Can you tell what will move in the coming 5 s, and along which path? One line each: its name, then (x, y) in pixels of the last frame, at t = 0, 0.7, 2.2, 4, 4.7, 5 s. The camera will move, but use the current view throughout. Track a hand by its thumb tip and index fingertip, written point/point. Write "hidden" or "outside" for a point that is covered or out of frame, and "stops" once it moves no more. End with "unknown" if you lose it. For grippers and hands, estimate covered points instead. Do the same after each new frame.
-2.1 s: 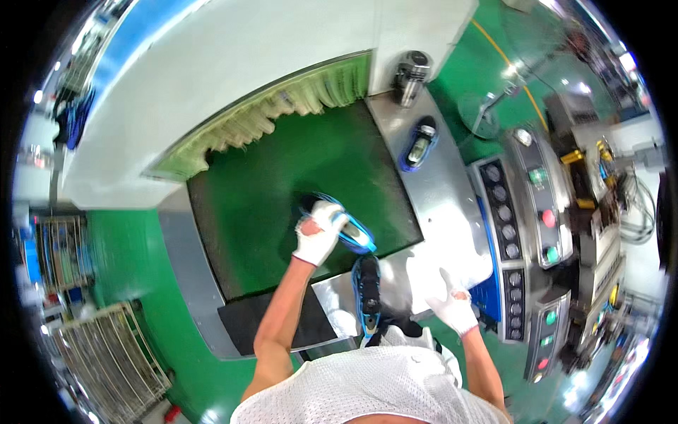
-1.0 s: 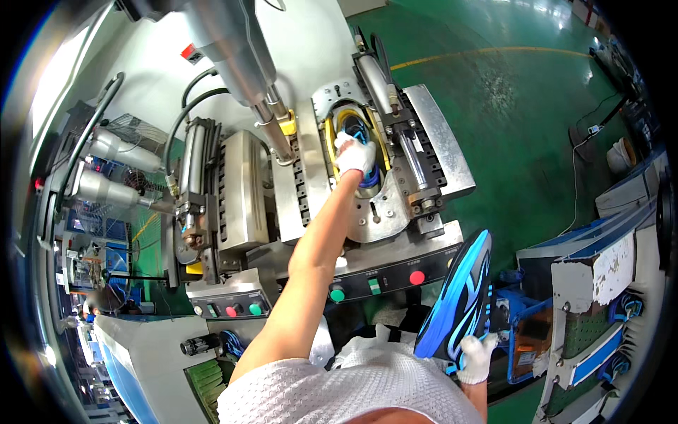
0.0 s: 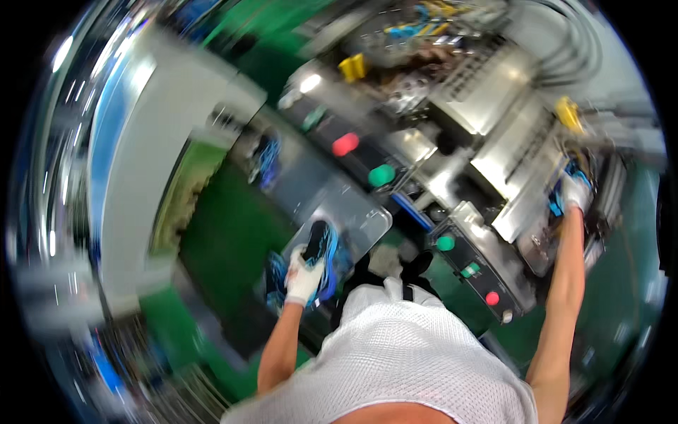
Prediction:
black and blue sneaker: (570, 187) (597, 206) stops
black and blue sneaker: (320, 261) (286, 266) stops
black and blue sneaker: hidden hidden (248, 220) (492, 239) (473, 237) (465, 226)
left hand: (324, 259)/(309, 246) (300, 276)/(281, 270) (251, 221)/(242, 212) (344, 211)/(342, 195) (343, 211)/(341, 197) (348, 160)/(353, 143)
right hand: (566, 176)/(571, 185) (454, 229)/(476, 195) (367, 269)/(384, 257) (494, 297)/(493, 268) (483, 288)/(483, 264) (466, 273)/(473, 263)

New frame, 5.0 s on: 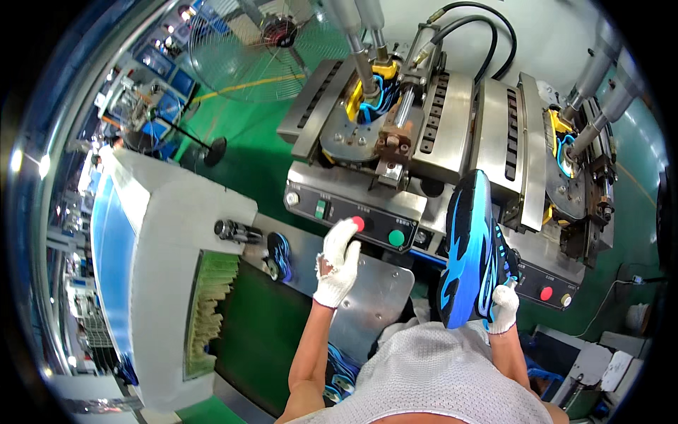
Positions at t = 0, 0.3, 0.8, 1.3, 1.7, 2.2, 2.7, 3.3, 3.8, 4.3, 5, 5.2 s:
black and blue sneaker: (343, 366) (343, 366) (343, 366) (343, 366) (343, 366) (343, 366) (343, 366) (332, 353) (392, 336) (559, 416) (592, 413) (592, 413)
black and blue sneaker: (375, 101) (375, 101) (376, 118) (343, 131) (335, 299) (337, 340) (338, 347) (341, 336) (430, 351) outside outside outside
black and blue sneaker: (474, 249) (467, 239) (469, 251) (445, 199) (401, 110) (401, 105) (372, 107) stops
left hand: (356, 244)/(354, 228) (367, 151)/(367, 132) (386, 116)/(364, 104) (341, 150)/(313, 134) (340, 316)/(319, 311) (353, 346)/(335, 357) (349, 372)/(328, 376) (343, 358)/(326, 359) (388, 360)/(381, 335) (545, 423)/(564, 398) (556, 407)/(568, 390) (409, 327)/(402, 320)
right hand: (493, 284)/(495, 274) (472, 283)/(477, 285) (477, 300)/(478, 271) (459, 222)/(458, 221) (381, 105)/(386, 104) (382, 101)/(390, 98) (383, 235)/(373, 202) (355, 342)/(355, 320) (434, 363)/(436, 360) outside outside (514, 366)/(523, 353)

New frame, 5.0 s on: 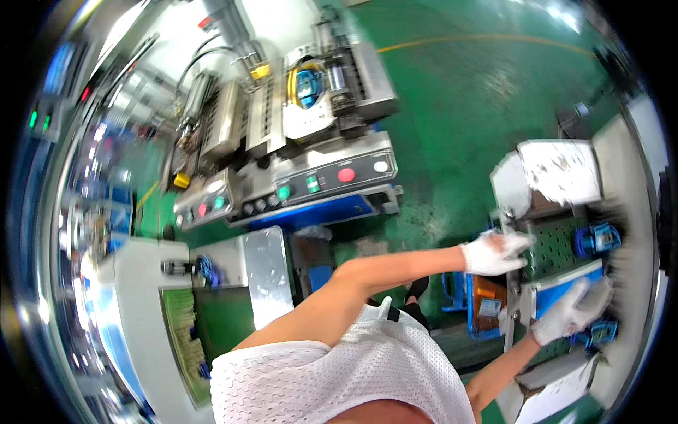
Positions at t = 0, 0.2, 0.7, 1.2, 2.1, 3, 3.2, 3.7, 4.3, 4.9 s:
black and blue sneaker: (308, 85) (308, 85) (308, 85) (308, 85) (308, 85) (324, 81) (326, 79) (266, 176) (280, 312) (266, 300)
black and blue sneaker: hidden hidden (206, 371) (218, 374) (200, 295) (367, 154) (365, 143) (286, 59) (300, 77) (217, 143)
left hand: (517, 264)/(523, 235) (297, 261)/(296, 261) (245, 335)/(238, 333) (222, 376)/(222, 379) (236, 289)/(232, 283) (335, 82)/(317, 82) (326, 78)/(320, 81) (255, 196)/(256, 187) (279, 311)/(273, 325) (277, 298)/(272, 310)
right hand: (580, 280)/(597, 282) (415, 245)/(421, 228) (348, 242)/(347, 229) (348, 229)/(357, 220) (250, 285)/(240, 277) (388, 201)/(394, 199) (384, 185)/(390, 192) (323, 69)/(334, 71) (330, 81)/(342, 75) (311, 187)/(292, 166)

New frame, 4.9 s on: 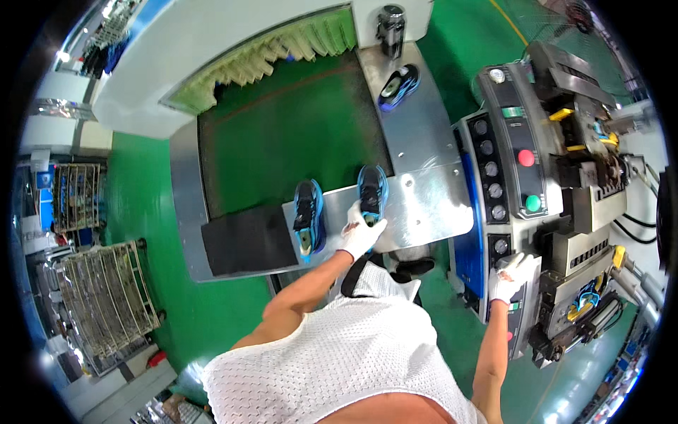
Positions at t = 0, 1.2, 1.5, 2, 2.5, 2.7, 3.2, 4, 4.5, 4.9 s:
black and blue sneaker: (372, 197) (448, 367) outside outside outside hidden hidden hidden hidden hidden
black and blue sneaker: (308, 217) (464, 334) outside outside outside hidden hidden hidden hidden hidden
black and blue sneaker: hidden hidden hidden hidden (289, 61) (289, 61) (307, 41) (360, 169) (544, 226) (574, 284)
left hand: (381, 223)/(359, 204) (431, 344)/(437, 317) outside/(441, 417) outside (395, 197)/(388, 191) (327, 150)/(324, 146) (316, 53)/(313, 46) (348, 173)/(339, 156) (563, 163)/(572, 140) (575, 141)/(581, 123)
right hand: (504, 266)/(529, 254) (431, 372)/(432, 368) outside outside (424, 354)/(433, 350) (425, 335)/(430, 333) (446, 330)/(452, 331) (419, 225)/(421, 226) (537, 248)/(531, 228) (563, 314)/(569, 289)

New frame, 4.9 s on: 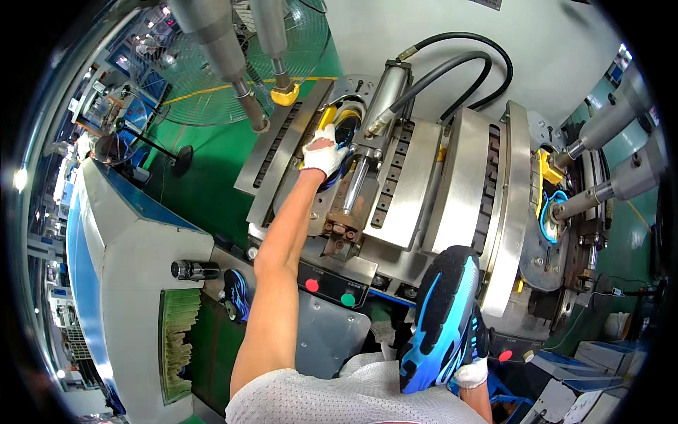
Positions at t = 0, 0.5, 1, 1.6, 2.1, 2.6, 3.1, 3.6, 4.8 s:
black and blue sneaker: (337, 151) (269, 219) (283, 376) (300, 394) (297, 394) stops
black and blue sneaker: (553, 214) (553, 214) (553, 214) (553, 214) (553, 214) (553, 214) (553, 214) (553, 214) (536, 241)
black and blue sneaker: (445, 320) (357, 228) (357, 143) (381, 115) (331, 140) (331, 140) (331, 140) (331, 140) hidden
black and blue sneaker: hidden hidden hidden (178, 368) (178, 368) (183, 359) (201, 370) (264, 379) (550, 355)
left hand: (347, 150)/(332, 126) (259, 237)/(236, 211) (284, 384)/(270, 384) (308, 398)/(298, 397) (310, 407)/(306, 394) (180, 358)/(179, 361) (198, 369)/(199, 370) (285, 373)/(289, 368) (523, 245)/(514, 232)
right hand: (455, 362)/(464, 305) (374, 239)/(375, 230) (346, 132)/(356, 122) (359, 84)/(386, 82) (360, 282)/(351, 254) (433, 315)/(436, 284) (383, 361)/(389, 338) (308, 381)/(300, 363) (534, 371)/(541, 359)

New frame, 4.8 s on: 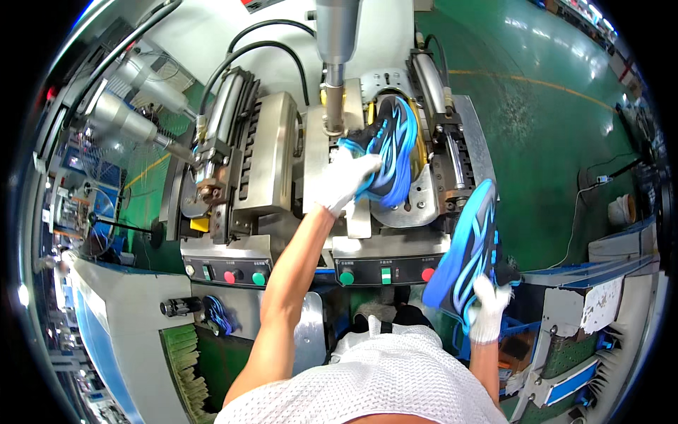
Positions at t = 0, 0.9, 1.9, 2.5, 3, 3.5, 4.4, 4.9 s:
black and blue sneaker: (293, 393) (293, 393) (277, 374) (446, 381) (587, 363) (586, 368) hidden hidden
black and blue sneaker: (386, 151) (294, 366) (290, 355) (470, 405) (554, 412) (561, 423) hidden hidden
black and blue sneaker: (469, 252) (366, 156) (378, 147) (378, 147) hidden hidden hidden hidden
black and blue sneaker: (193, 361) (193, 361) (193, 361) (193, 361) (193, 361) (193, 361) (197, 354) (223, 363)
left hand: (377, 162)/(371, 157) (311, 366)/(297, 371) (292, 376)/(286, 379) (425, 393)/(416, 359) (576, 359)/(586, 336) (453, 350)/(451, 338) (189, 347)/(187, 347) (225, 365)/(216, 364)
right hand: (476, 280)/(483, 265) (367, 161)/(372, 139) (299, 355)/(313, 347) (464, 412)/(463, 407) (562, 405)/(563, 412) (528, 375)/(538, 363) (407, 331)/(416, 319) (373, 335)/(378, 323)

